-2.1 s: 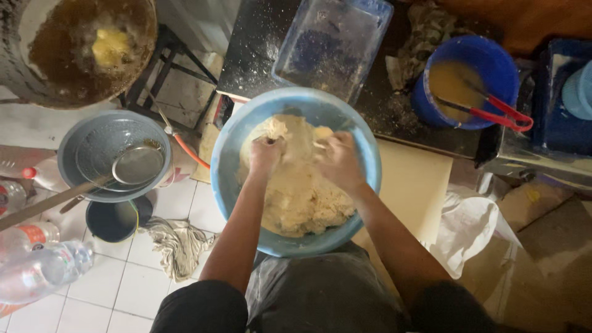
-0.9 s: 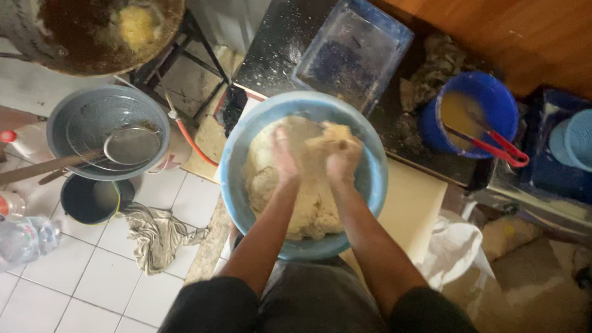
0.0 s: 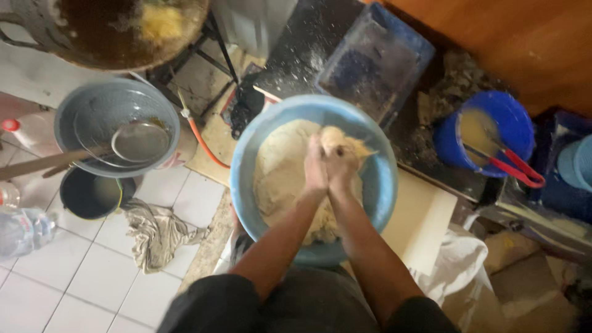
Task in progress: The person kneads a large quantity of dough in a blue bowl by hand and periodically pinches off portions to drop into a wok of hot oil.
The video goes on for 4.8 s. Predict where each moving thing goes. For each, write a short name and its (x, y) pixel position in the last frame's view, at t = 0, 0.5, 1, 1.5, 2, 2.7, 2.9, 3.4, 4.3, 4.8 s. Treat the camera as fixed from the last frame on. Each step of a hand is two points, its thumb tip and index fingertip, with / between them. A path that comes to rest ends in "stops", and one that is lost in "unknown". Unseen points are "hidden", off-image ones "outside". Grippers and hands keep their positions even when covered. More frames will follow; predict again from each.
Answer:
floured dough piece: (340, 142) (284, 96) (108, 17) (103, 33) hidden hidden hidden hidden hidden hidden
floured dough piece: hidden hidden hidden hidden hidden (311, 190) (320, 184) (340, 176) (361, 166) (363, 177)
left hand: (296, 133)/(299, 125) (251, 133)/(244, 113) (168, 221)/(172, 217) (187, 196)/(180, 193) (286, 190)/(289, 178) (285, 169)/(280, 163) (278, 189)/(264, 182) (289, 195)/(267, 176) (301, 149)/(301, 147) (307, 161)/(297, 146)
right hand: (349, 139)/(354, 136) (298, 109)/(305, 96) (140, 21)/(139, 14) outside (312, 207)/(317, 190) (314, 191)/(310, 178) (329, 189)/(324, 178) (345, 182)/(340, 166) (363, 168)/(365, 159) (363, 178)/(367, 171)

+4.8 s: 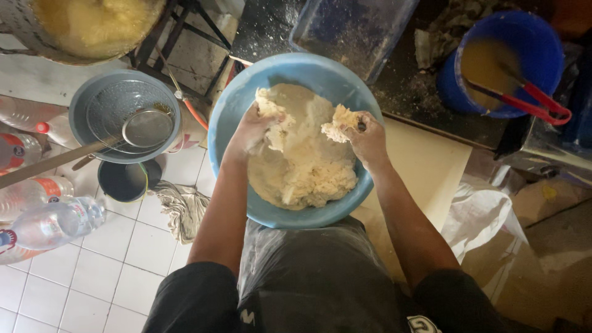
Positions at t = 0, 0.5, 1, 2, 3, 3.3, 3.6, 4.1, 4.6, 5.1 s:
floured dough piece: (341, 123) (339, 124) (345, 118) (355, 124) (332, 95) (335, 86) (341, 90) (330, 99) (334, 114) (334, 116)
floured dough piece: (274, 117) (273, 125) (273, 132) (337, 182) (301, 96) (297, 91) (285, 93) (274, 92) (277, 104) (275, 105)
left hand: (280, 114)/(271, 100) (301, 188)/(284, 166) (274, 140)/(278, 129) (338, 186)/(340, 169) (298, 101)/(286, 94) (303, 97)/(285, 93) (303, 96)/(284, 89) (281, 99)/(259, 86) (277, 102)/(261, 92) (274, 103)/(260, 94)
right hand: (341, 124)/(346, 116) (339, 128)/(346, 120) (342, 127)/(346, 118) (354, 127)/(360, 117) (328, 99)/(347, 93) (328, 94)/(336, 90) (335, 94)/(347, 94) (340, 104)/(346, 88) (342, 109)/(331, 102) (330, 121)/(332, 110)

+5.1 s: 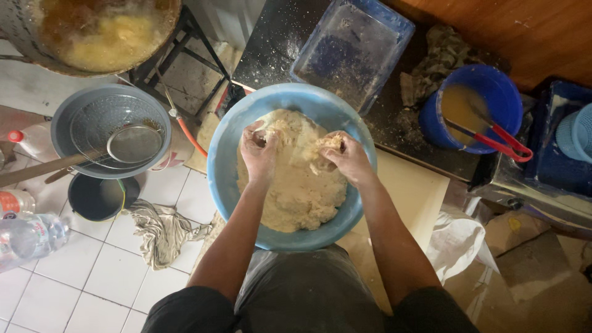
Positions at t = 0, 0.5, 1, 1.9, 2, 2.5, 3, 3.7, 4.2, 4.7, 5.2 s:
floured dough piece: (328, 147) (333, 130) (331, 137) (323, 152) (325, 150) (342, 151) (359, 151) (339, 157) (334, 164) stops
floured dough piece: (275, 134) (280, 130) (268, 144) (269, 149) (270, 150) (302, 158) hidden hidden hidden hidden hidden
left hand: (274, 132)/(261, 123) (284, 130)/(273, 126) (265, 141)/(260, 139) (268, 145)/(263, 144) (268, 145)/(263, 145) (305, 163)/(305, 143) (333, 210)/(336, 182) (283, 169)/(285, 160) (293, 188)/(287, 159) (278, 192)/(273, 175) (266, 167)/(264, 144)
right hand: (325, 152)/(327, 142) (334, 131)/(333, 135) (348, 142)/(340, 137) (328, 155)/(335, 143) (327, 149)/(331, 141) (318, 160)/(319, 126) (356, 153)/(361, 146) (343, 156)/(342, 144) (335, 161)/(335, 160) (341, 169)/(341, 164) (338, 169)/(328, 165)

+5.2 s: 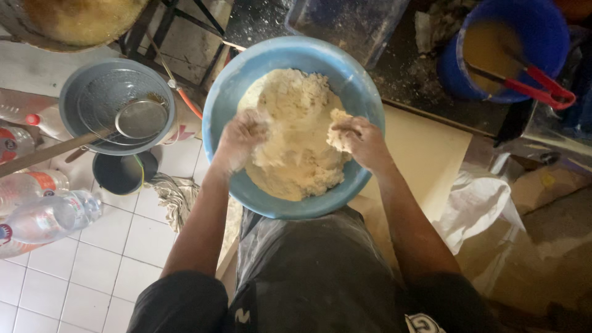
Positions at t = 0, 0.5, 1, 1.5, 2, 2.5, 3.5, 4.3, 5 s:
floured dough piece: (339, 131) (329, 124) (327, 128) (301, 124) (314, 89) (332, 74) (324, 76) (235, 39) outside
left hand: (265, 136)/(261, 111) (272, 162)/(276, 140) (264, 119)/(251, 117) (293, 97)/(279, 68) (307, 120)/(313, 112) (263, 93)/(264, 91) (267, 77)/(275, 70) (213, 71)/(201, 48) (170, 208)/(171, 208)
right hand: (344, 133)/(333, 129) (329, 128)/(324, 124) (328, 131)/(323, 126) (299, 112)/(306, 112) (315, 80)/(318, 74) (331, 79)/(332, 68) (334, 81)/(338, 80) (247, 46)/(260, 35) outside

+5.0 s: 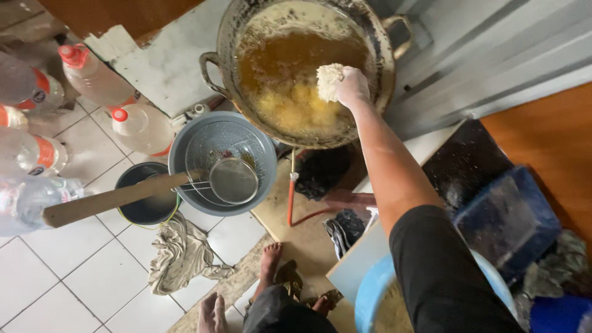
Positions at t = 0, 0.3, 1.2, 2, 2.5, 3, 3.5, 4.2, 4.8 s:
floured dough piece: (330, 82) (325, 94) hidden hidden hidden hidden hidden hidden hidden
floured dough piece: hidden hidden outside outside (467, 317) (463, 291) (482, 305) (475, 301) (481, 302)
floured dough piece: hidden hidden hidden outside (436, 274) (452, 273) (467, 302) hidden hidden
left hand: (222, 292)/(216, 286) (252, 278)/(242, 267) outside outside (437, 287)/(432, 268) (453, 288)/(444, 264) (455, 319)/(467, 296) (425, 277)/(412, 257) (445, 279)/(435, 260)
right hand: (338, 79)/(340, 75) (381, 94)/(382, 83) outside outside (471, 316)/(476, 310) (465, 297)/(472, 298) (470, 308)/(465, 299) (474, 309)/(474, 308) (472, 300)/(473, 297)

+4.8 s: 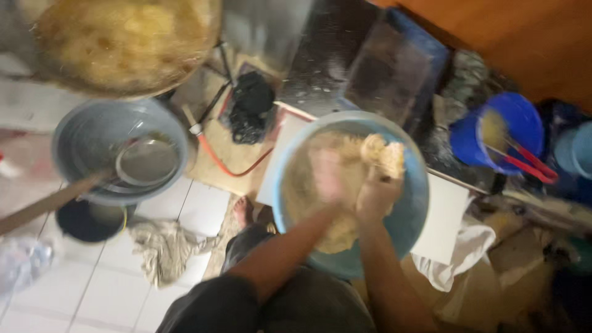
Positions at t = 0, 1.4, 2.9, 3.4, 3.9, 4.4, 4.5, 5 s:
floured dough piece: hidden hidden (363, 193) (378, 195) (379, 188) (376, 197) (380, 199) (386, 201)
left hand: (343, 151)/(338, 139) (233, 207)/(226, 203) (312, 180)/(308, 170) (327, 180)/(319, 165) (348, 196)/(336, 168) (378, 185)/(374, 149) (358, 181)/(361, 150) (335, 197)/(341, 191)
right hand: (374, 157)/(377, 155) (261, 33)/(259, 28) (362, 203)/(368, 182) (380, 201)/(377, 192) (389, 190)/(387, 182) (381, 211)/(382, 195) (386, 207)/(391, 193) (390, 205)/(400, 193)

